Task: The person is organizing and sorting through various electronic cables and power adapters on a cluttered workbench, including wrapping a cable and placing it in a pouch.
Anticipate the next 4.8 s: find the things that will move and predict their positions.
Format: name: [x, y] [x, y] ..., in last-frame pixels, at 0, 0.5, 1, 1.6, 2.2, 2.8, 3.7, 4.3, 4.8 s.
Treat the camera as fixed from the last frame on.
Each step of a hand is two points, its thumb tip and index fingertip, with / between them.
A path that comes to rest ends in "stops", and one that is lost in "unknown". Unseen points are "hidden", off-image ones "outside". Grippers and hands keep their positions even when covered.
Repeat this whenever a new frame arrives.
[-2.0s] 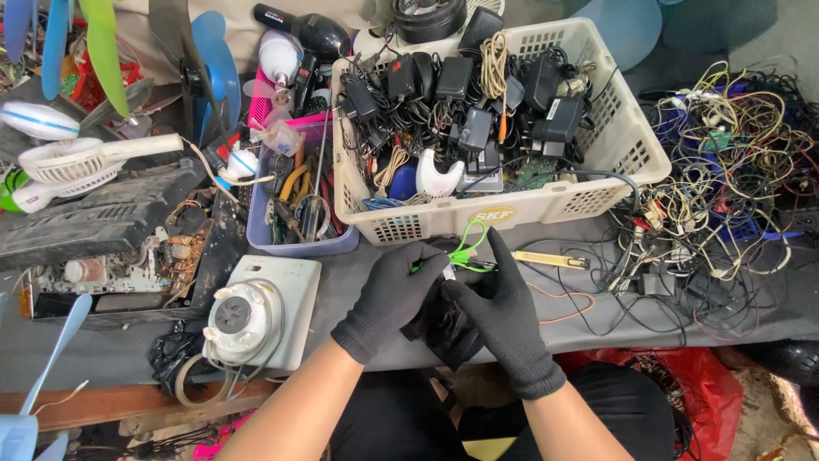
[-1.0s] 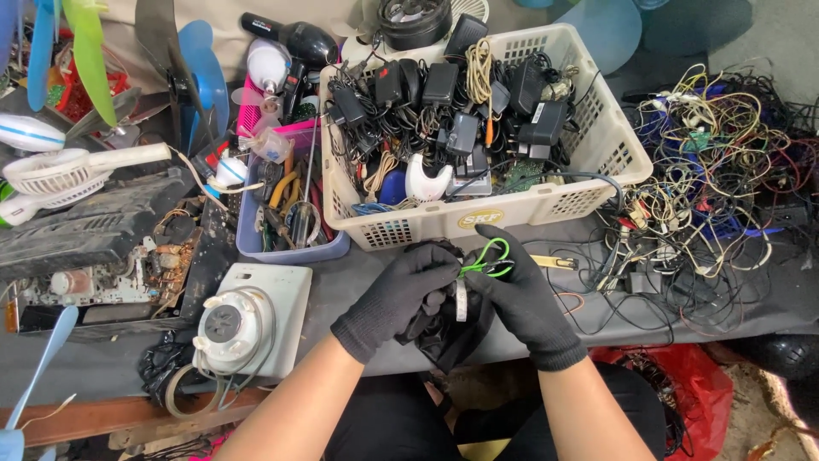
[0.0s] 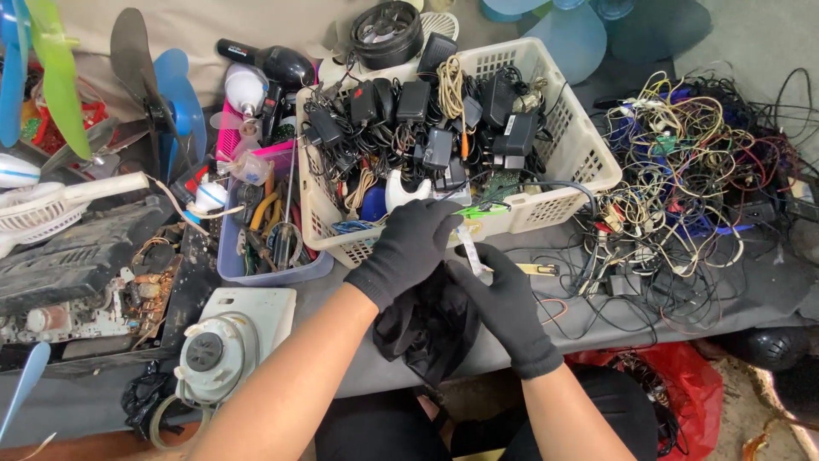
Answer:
bright green cable bundle: [476, 211] [475, 197] [467, 204] [463, 205] [472, 204] [461, 206] stops
yellow utility knife: [532, 269] [532, 269] [532, 269] [532, 269] [505, 267] [530, 219] [470, 204] stops
left hand: [462, 220]/[460, 206] [454, 200]/[454, 193] [449, 203]/[452, 201] [454, 205]/[451, 202] [448, 201]/[458, 196] stops
right hand: [446, 262]/[460, 247] [458, 229]/[459, 227] [445, 243]/[458, 239] [491, 264]/[487, 237] [502, 275]/[499, 262] [527, 230]/[527, 222] [487, 210]/[481, 209] [484, 210]/[480, 210] [478, 205]/[479, 210]

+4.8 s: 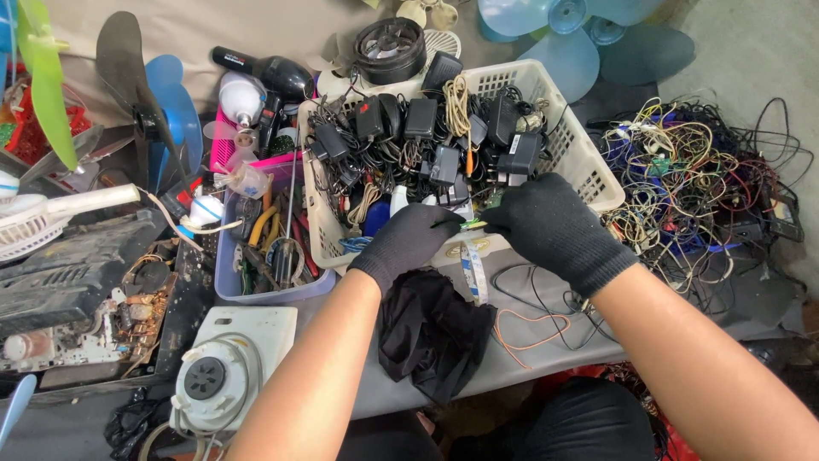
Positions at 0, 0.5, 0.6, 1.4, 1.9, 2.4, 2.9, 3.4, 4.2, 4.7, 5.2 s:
bright green cable bundle: [471, 225] [473, 224] [477, 224] [464, 192] [393, 157] [370, 170] [346, 174] [362, 166] [371, 181] [394, 208] [385, 218]
yellow utility knife: [481, 225] [510, 219] [524, 234] [517, 277] stops
left hand: [459, 223]/[464, 221] [455, 219]/[462, 218] [455, 218]/[461, 218] [448, 191]/[438, 225] [381, 168]/[371, 203] [353, 178]/[373, 198] [322, 198]/[310, 170] [349, 185]/[348, 173] [357, 186]/[363, 199] [385, 215]/[385, 202] [379, 225]/[378, 210]
right hand: [493, 225]/[495, 229] [522, 228]/[519, 227] [525, 234]/[516, 226] [520, 289]/[516, 277] [522, 287]/[517, 278] [519, 288]/[515, 276] [517, 286]/[512, 276] [519, 287]/[515, 275] [518, 287]/[513, 276] [518, 290]/[514, 278] [518, 287]/[517, 283]

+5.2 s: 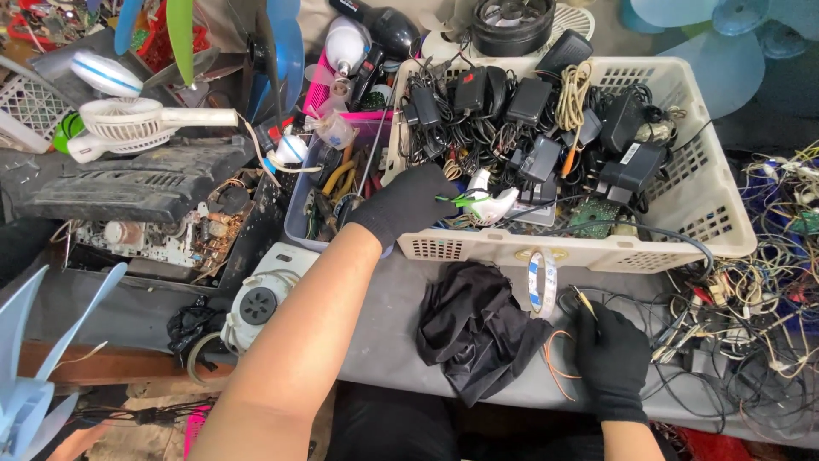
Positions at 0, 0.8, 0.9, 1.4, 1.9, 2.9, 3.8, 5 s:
bright green cable bundle: [463, 202] [462, 199] [464, 199] [477, 186] [557, 129] [607, 111] stops
yellow utility knife: [586, 303] [589, 305] [589, 304] [584, 303] [580, 301] [576, 300] [604, 294] [568, 288]
left hand: [455, 208]/[458, 192] [434, 206]/[445, 208] [436, 202]/[452, 205] [461, 192]/[461, 181] [544, 147]/[534, 143] [589, 177]/[570, 191] [575, 228]/[542, 228] [542, 227]/[521, 214]
right hand: [586, 314]/[585, 309] [585, 313]/[586, 305] [587, 312]/[585, 305] [584, 313]/[585, 303] [588, 309]/[586, 305] [590, 312]/[591, 310] [619, 315]/[615, 307] [630, 320]/[635, 299]

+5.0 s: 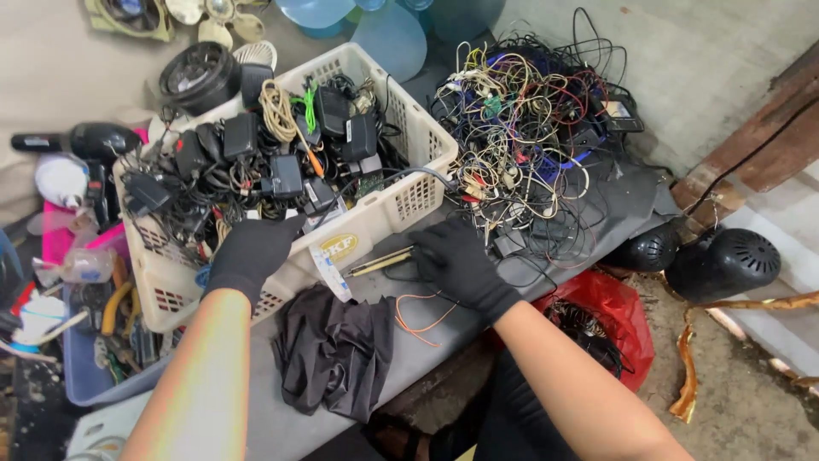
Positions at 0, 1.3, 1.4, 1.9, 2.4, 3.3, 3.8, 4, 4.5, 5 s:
left hand: [295, 232]/[282, 232] [295, 211]/[282, 253] [296, 210]/[281, 256] [298, 205]/[285, 258] [302, 209]/[287, 255] [305, 202]/[284, 246] [304, 199]/[289, 243] stops
right hand: [418, 256]/[409, 238] [510, 153]/[497, 142] [522, 127]/[507, 121] [525, 90]/[521, 85] [515, 108]/[503, 87] [464, 153]/[470, 146] [478, 121]/[477, 128] [471, 93]/[471, 109] [473, 91]/[474, 92] [473, 71]/[483, 93]

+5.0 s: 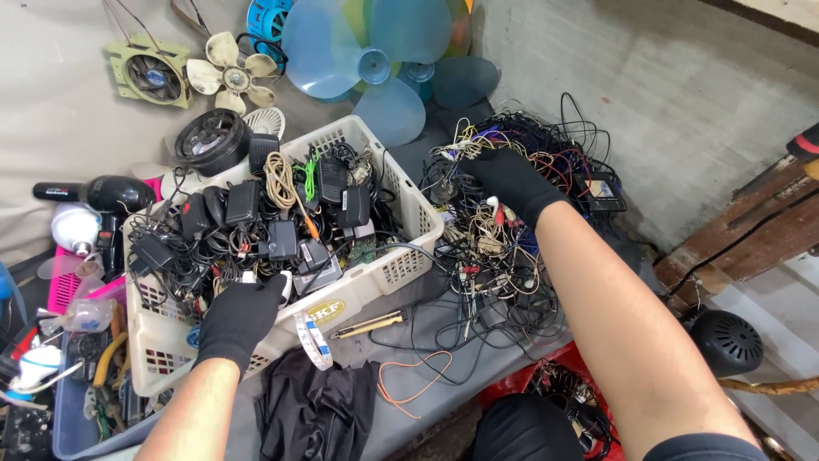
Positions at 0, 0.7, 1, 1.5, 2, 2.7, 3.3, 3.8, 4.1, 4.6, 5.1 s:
gray RCA cable with red and white plugs: [448, 179] [459, 146] [466, 159] [464, 111] [517, 133] [435, 236] [413, 215] [382, 206] [383, 192] [384, 226] [385, 187]
left hand: [292, 273]/[275, 307] [288, 274]/[279, 306] [286, 274]/[272, 305] [268, 279]/[265, 326] [273, 275]/[269, 319] [288, 283]/[280, 301] [397, 258]/[378, 221] [405, 188]/[404, 202] [399, 180]/[399, 204] [386, 226]/[375, 232] [405, 179]/[412, 206]
right hand: [452, 163]/[464, 177] [475, 122]/[474, 132] [473, 153]/[493, 154] [477, 80]/[473, 93] [525, 107]/[522, 119] [434, 213]/[430, 207] [412, 233]/[403, 214] [452, 215]/[440, 206] [489, 208]/[486, 192] [469, 221]/[471, 200] [425, 246]/[422, 229]

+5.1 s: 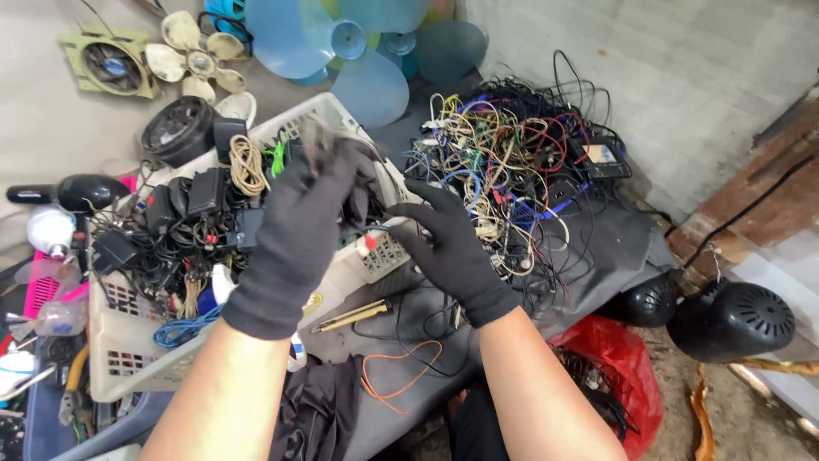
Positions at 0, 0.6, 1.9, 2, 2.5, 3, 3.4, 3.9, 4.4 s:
gray RCA cable with red and white plugs: [330, 160] [189, 152] [225, 265] [200, 312] outside [138, 457] [147, 443] [168, 428] [148, 441]
left hand: [352, 150]/[366, 182] [68, 101]/[114, 125] [214, 232]/[222, 257] [180, 281]/[181, 303] [120, 438]/[132, 452] [124, 431]/[141, 419] outside/[126, 438] outside outside/[213, 444]
right hand: [394, 230]/[389, 211] [442, 202]/[442, 205] [412, 214]/[403, 195] [355, 266]/[340, 252] outside [187, 432]/[213, 439] [173, 449]/[198, 432] [214, 433]/[229, 404] outside/[210, 458]

